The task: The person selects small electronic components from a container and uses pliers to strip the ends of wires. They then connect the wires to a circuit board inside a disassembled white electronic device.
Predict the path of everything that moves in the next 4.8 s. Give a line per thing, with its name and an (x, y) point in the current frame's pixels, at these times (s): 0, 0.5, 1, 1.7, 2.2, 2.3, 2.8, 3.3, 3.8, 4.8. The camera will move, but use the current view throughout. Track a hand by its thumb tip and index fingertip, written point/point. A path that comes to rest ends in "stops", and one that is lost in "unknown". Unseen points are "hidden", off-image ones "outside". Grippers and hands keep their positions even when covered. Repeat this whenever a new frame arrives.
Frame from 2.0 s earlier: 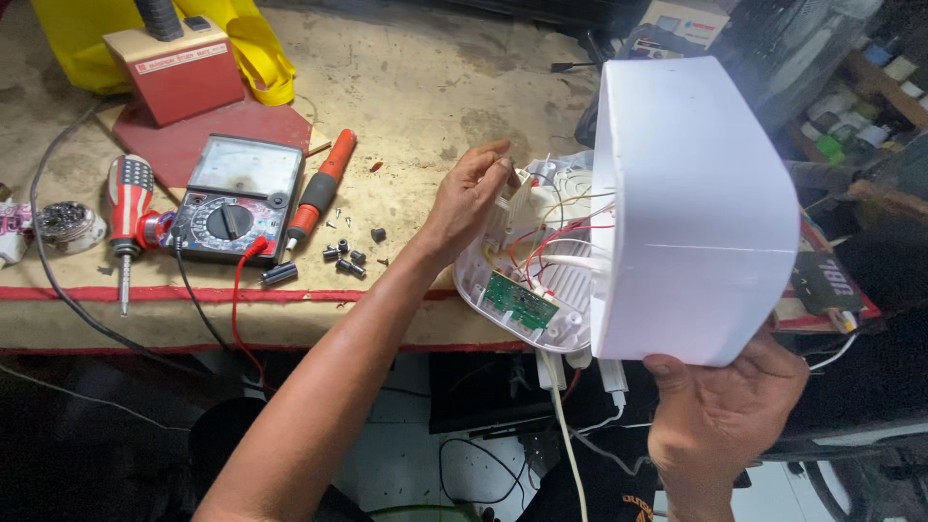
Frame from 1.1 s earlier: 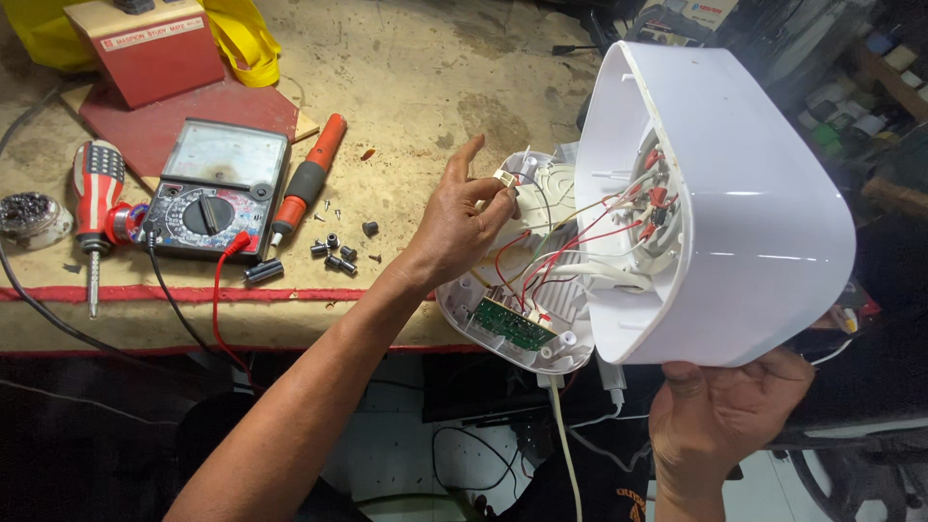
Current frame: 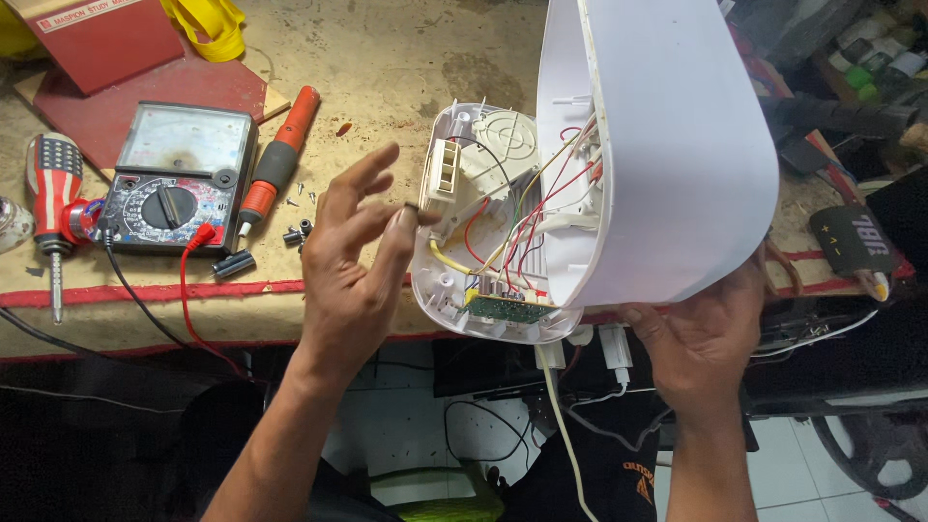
white rice cooker body: (660, 152) (646, 146) (643, 144) (594, 154) stops
green circuit board: (509, 307) (509, 307) (509, 307) (504, 306) hidden hidden hidden (479, 312) (489, 312) (508, 311)
small black component: (410, 210) (402, 309) (404, 309) (435, 317) (434, 315) (434, 315) (436, 318) (434, 310) (442, 337) (455, 383)
left hand: (411, 221)/(441, 220) (396, 329)/(429, 326) (396, 327)/(433, 318) (427, 335)/(438, 338) (434, 331)/(439, 329) (432, 330)/(440, 331) (421, 324)/(424, 306) (423, 310)/(423, 316) (430, 327)/(425, 316) (353, 239)/(353, 266)
right hand: (629, 314)/(722, 243) (638, 306)/(692, 234) (631, 311)/(698, 231) (480, 358)/(463, 342) (457, 327)/(436, 312) (450, 325)/(434, 313) (456, 326)/(444, 319) (448, 331)/(442, 308) (452, 326)/(447, 314) (469, 401)/(467, 401)

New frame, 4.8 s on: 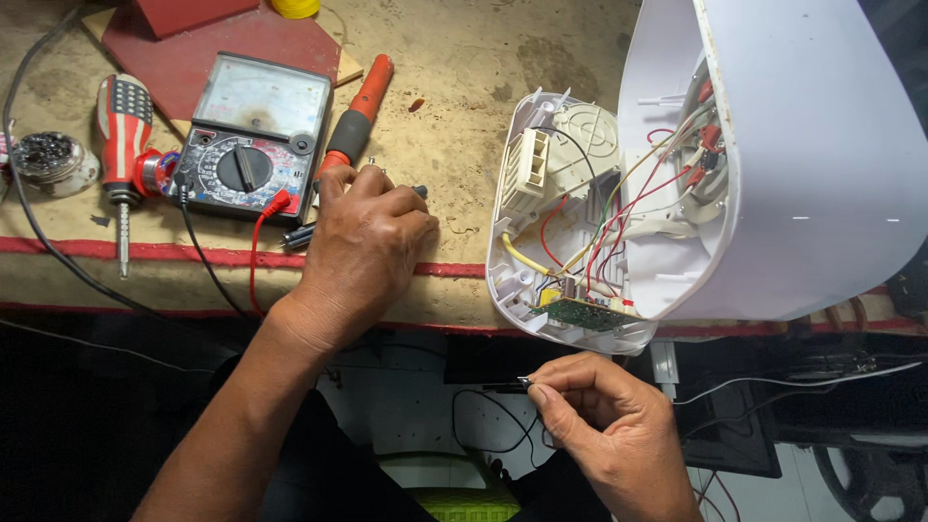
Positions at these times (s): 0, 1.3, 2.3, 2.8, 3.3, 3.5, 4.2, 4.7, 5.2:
green circuit board: (587, 315) (587, 315) (587, 315) (587, 315) (575, 311) (574, 310) (577, 293) (583, 296) (585, 294)
small black component: (523, 381) (523, 383) (533, 367) (533, 306) (536, 304) (536, 305) (544, 296) (537, 300) (537, 301)
left hand: (428, 220)/(423, 248) (508, 396)/(509, 396) (529, 367)/(530, 361) (529, 321)/(530, 285) (531, 321)/(549, 273) (527, 316)/(544, 264) (542, 311)/(548, 278) (540, 303)/(535, 289) (540, 324)/(535, 295)
right hand: (538, 401)/(536, 401) (531, 403)/(546, 398) (546, 377)/(551, 375) (582, 393)/(584, 379) (583, 347)/(584, 327) (577, 341)/(572, 329) (563, 321)/(557, 312) (559, 323)/(546, 311) (556, 321)/(541, 312)

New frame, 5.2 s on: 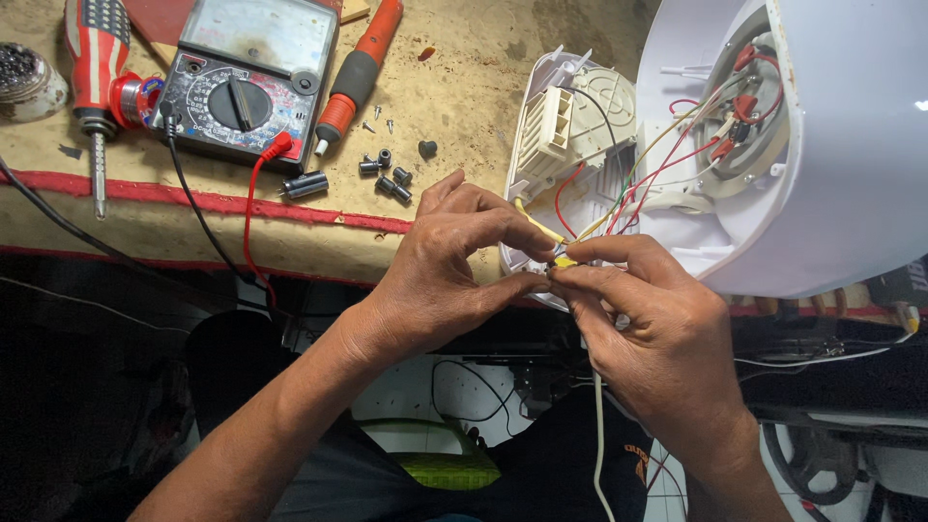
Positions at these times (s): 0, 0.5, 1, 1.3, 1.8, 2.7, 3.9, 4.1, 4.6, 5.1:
green circuit board: (586, 265) (584, 266) (586, 268) (585, 269) (585, 269) (595, 279) (612, 267) stops
left hand: (550, 290)/(549, 260) (550, 290)/(547, 262) (549, 296)/(545, 263) (547, 291)/(543, 265) (543, 293)/(548, 267) (534, 278)/(548, 247) (329, 345)/(341, 323) (357, 339)/(369, 328) (464, 310)/(468, 298) (490, 309)/(486, 264)
right hand: (568, 287)/(555, 277) (563, 298)/(552, 282) (559, 290)/(564, 287) (559, 288)/(572, 287) (560, 291)/(572, 284) (564, 309)/(570, 299) (775, 246)/(779, 232) (710, 214)/(719, 187) (664, 214)/(658, 179) (709, 404)/(690, 363)

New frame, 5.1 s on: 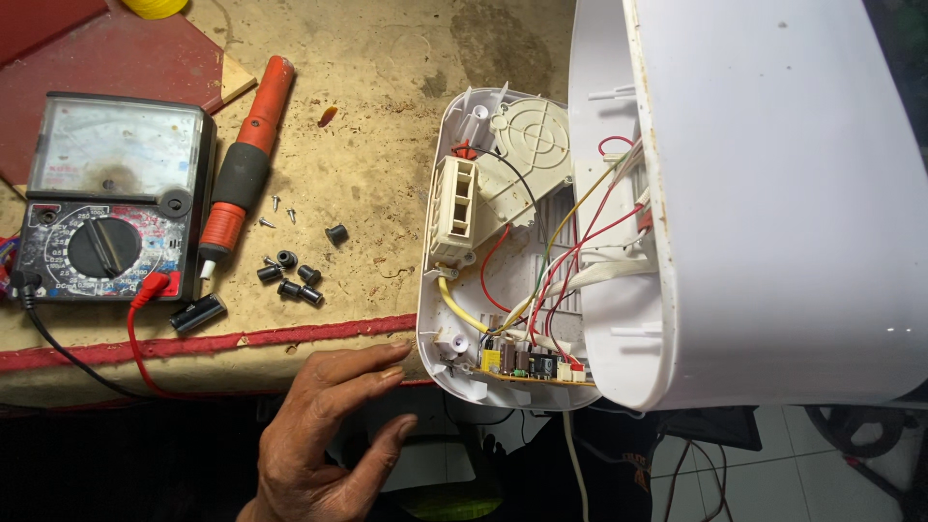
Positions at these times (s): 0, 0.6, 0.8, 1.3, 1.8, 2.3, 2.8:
left hand: (411, 427)/(396, 384) (444, 411)/(435, 352) (444, 407)/(445, 348) (446, 401)/(469, 355) (454, 403)/(465, 358) (463, 409)/(463, 374) (446, 401)/(465, 382)

